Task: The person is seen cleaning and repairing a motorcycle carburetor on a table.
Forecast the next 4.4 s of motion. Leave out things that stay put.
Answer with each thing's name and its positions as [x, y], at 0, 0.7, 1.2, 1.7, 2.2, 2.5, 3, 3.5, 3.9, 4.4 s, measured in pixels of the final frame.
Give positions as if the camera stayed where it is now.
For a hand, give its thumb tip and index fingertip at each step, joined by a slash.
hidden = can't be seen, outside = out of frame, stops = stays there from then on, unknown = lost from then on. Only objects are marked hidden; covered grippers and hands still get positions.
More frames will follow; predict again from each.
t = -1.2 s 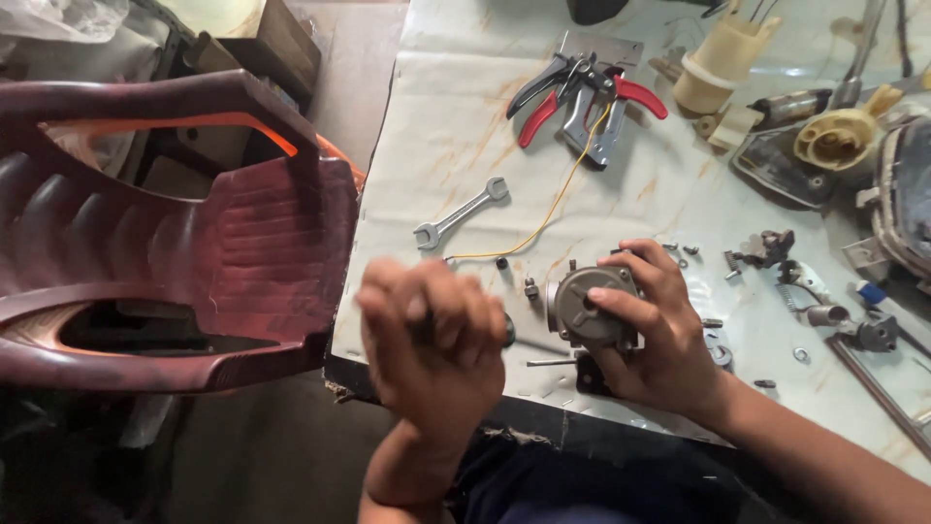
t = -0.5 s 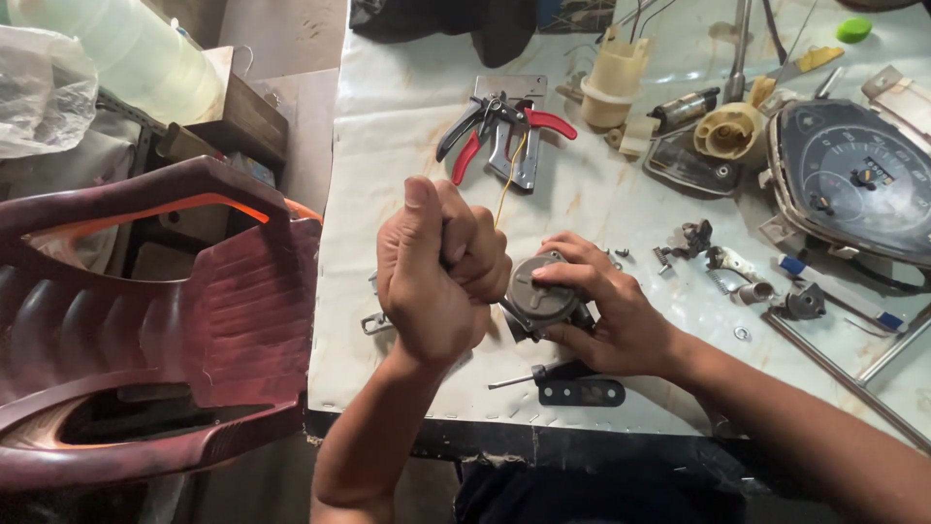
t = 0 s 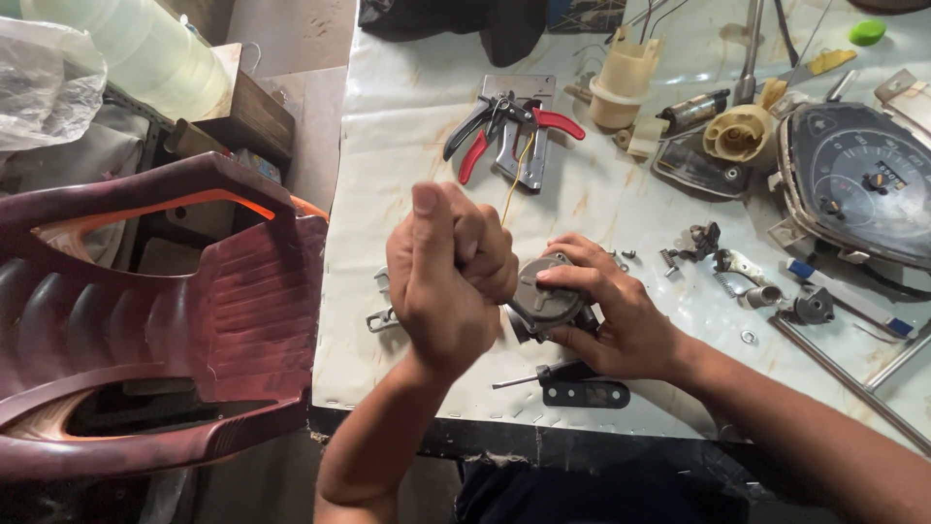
grey metal carburetor: [548, 298] [556, 307] [554, 306] [568, 277] [561, 280] [549, 283] [535, 265] [530, 276] [544, 275] [544, 275]
green-handled screwdriver: hidden hidden hidden [401, 248] [444, 233] [451, 244] [479, 214] [456, 223] [412, 223] [494, 331]
left hand: [412, 190]/[458, 248] [483, 262]/[512, 267] [469, 242]/[491, 280] [253, 235]/[331, 217] [408, 178]/[415, 164] [441, 197]/[449, 188] [511, 217]/[514, 204] [495, 238]/[485, 235] [448, 166]/[465, 198] [438, 280]/[472, 314]
right hand: [545, 335]/[546, 274] [542, 342]/[542, 283] [546, 341]/[545, 282] [564, 310]/[569, 239] [606, 279]/[570, 213] [599, 284]/[565, 213] [608, 263]/[586, 209] [631, 228]/[627, 200] [642, 223]/[642, 197] [535, 408]/[531, 370]

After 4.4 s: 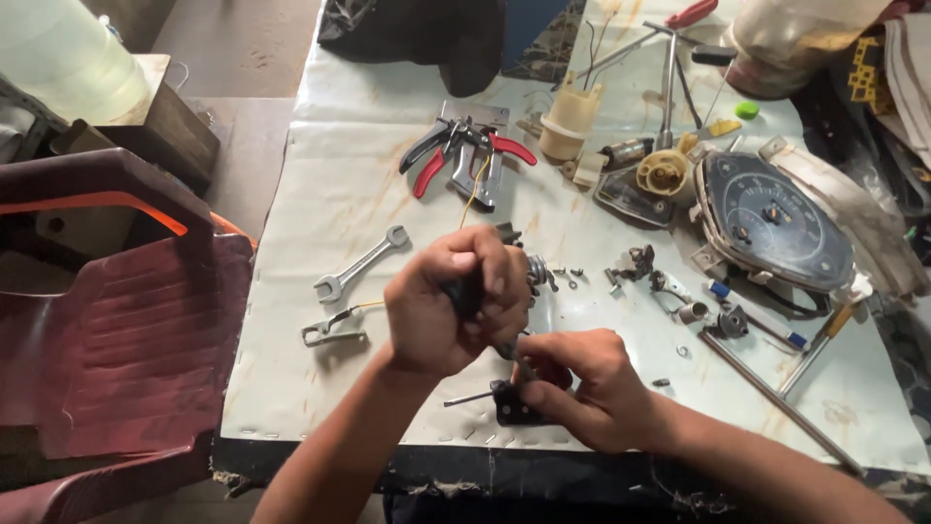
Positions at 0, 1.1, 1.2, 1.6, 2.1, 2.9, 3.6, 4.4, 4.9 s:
green-handled screwdriver: [483, 317] [613, 325] [617, 322] [633, 322] stops
small dark metal valve fitting: [636, 265] [636, 265] [636, 265] [636, 265] [636, 265] [669, 267] [606, 381] [605, 370] [611, 376]
left hand: [458, 249]/[484, 284] [497, 232]/[472, 202] [500, 231]/[476, 199] [491, 223]/[477, 213] [628, 454]/[652, 441] [613, 421]/[626, 404] [620, 387]/[617, 344] [617, 381]/[612, 346] [612, 390]/[610, 354]
right hand: [522, 388]/[514, 356] [628, 353]/[638, 335] [636, 349]/[644, 331] [685, 307]/[692, 292] [707, 292]/[707, 277] [696, 263]/[689, 249] [628, 381]/[619, 359] [665, 332]/[673, 313] [659, 377]/[653, 338]

